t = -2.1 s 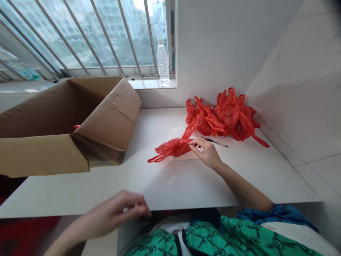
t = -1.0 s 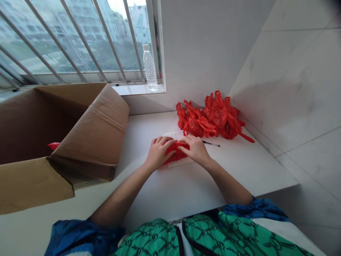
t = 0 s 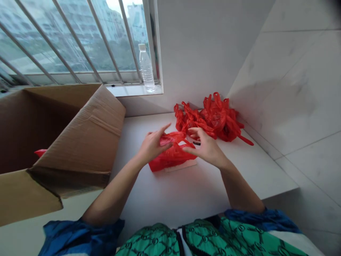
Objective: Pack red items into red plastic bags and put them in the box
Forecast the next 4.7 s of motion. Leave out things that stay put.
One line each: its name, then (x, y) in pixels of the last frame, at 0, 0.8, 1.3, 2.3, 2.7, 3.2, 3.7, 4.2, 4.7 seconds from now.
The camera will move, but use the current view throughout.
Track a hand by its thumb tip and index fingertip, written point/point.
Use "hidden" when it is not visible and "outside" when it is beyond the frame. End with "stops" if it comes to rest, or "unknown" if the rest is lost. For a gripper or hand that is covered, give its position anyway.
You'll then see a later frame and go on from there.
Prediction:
red plastic bag of candies: (170, 153) (167, 159) (166, 161) (173, 157) (171, 156) (171, 158) (172, 156) (173, 154) (174, 145)
left hand: (172, 143)/(171, 124) (155, 180)/(152, 177) (155, 176)/(153, 183) (170, 167)/(161, 176) (158, 171)/(157, 170) (142, 168)/(139, 154) (143, 174)/(135, 178) (124, 149)/(122, 150) (125, 105)/(122, 113)
right hand: (185, 149)/(188, 132) (175, 157)/(175, 162) (174, 157)/(178, 159) (189, 162)/(187, 149) (196, 151)/(192, 147) (210, 146)/(209, 138) (207, 145)/(209, 145) (213, 131)/(215, 135) (214, 92)/(205, 97)

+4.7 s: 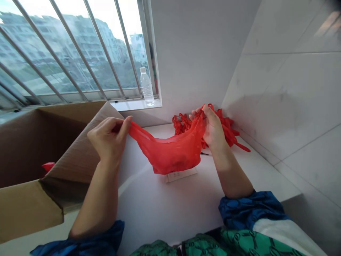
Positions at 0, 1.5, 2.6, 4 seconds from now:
red plastic bag of candies: (173, 153) (172, 156) (174, 161) (174, 168)
left hand: (130, 120)/(128, 126) (165, 136)/(170, 137) (152, 152)/(150, 144) (176, 167)/(175, 154)
right hand: (205, 106)/(199, 110) (176, 142)/(170, 144) (203, 164)/(200, 148) (176, 166)/(174, 154)

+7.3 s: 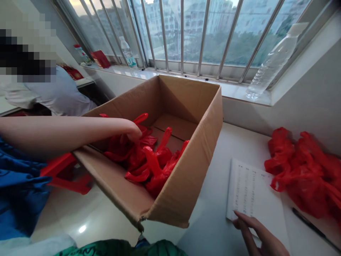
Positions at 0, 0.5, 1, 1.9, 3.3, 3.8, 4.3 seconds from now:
red plastic bag of candies: (129, 144) (132, 148) (132, 154) (136, 157) hidden hidden hidden
left hand: (138, 148)/(131, 148) (142, 151)/(143, 148) (144, 155)/(140, 151) (144, 148)/(141, 152) unknown

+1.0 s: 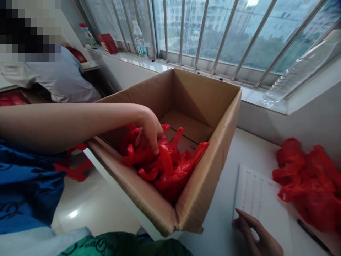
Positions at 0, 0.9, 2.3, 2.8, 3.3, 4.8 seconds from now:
red plastic bag of candies: hidden hidden outside outside outside (265, 203)
left hand: (157, 151)/(153, 146) (155, 144)/(152, 147) unknown
right hand: (243, 222)/(239, 213) (250, 223)/(244, 214) (258, 211)/(248, 200) outside outside (282, 218)/(275, 207)

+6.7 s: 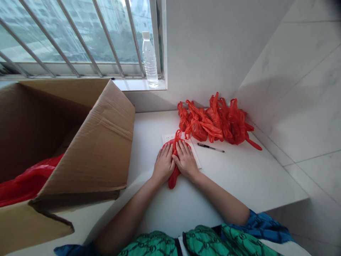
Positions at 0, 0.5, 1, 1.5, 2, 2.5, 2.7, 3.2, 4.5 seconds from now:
red plastic bag of candies: (174, 156) (175, 157) (174, 157) (175, 156) (177, 158) (179, 160) (180, 160) (179, 163) (191, 167)
left hand: (174, 157)/(174, 145) (167, 153)/(168, 148) (172, 157)/(172, 157) (158, 148)/(159, 149) (169, 150)/(171, 151) (177, 154)/(176, 153) (174, 154)/(173, 154) (173, 158)/(170, 145) (181, 174)/(175, 181)
right hand: (174, 156)/(176, 143) (187, 148)/(184, 142) (177, 155)/(174, 153) (193, 146)/(190, 146) (190, 147)/(187, 147) (185, 154)/(184, 151) (189, 149)/(188, 148) (189, 155)/(189, 147) (233, 167)/(232, 169)

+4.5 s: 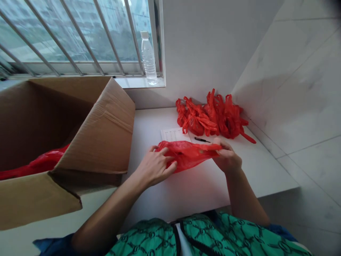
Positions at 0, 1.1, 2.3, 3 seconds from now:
red plastic bag of candies: (184, 155) (183, 153) (184, 148) (177, 149)
left hand: (175, 162)/(170, 169) (180, 151)/(179, 148) (168, 142)/(174, 143) (169, 148)/(171, 145)
right hand: (219, 152)/(219, 154) (213, 160)/(218, 164) (210, 147)/(211, 151) (202, 149)/(206, 154)

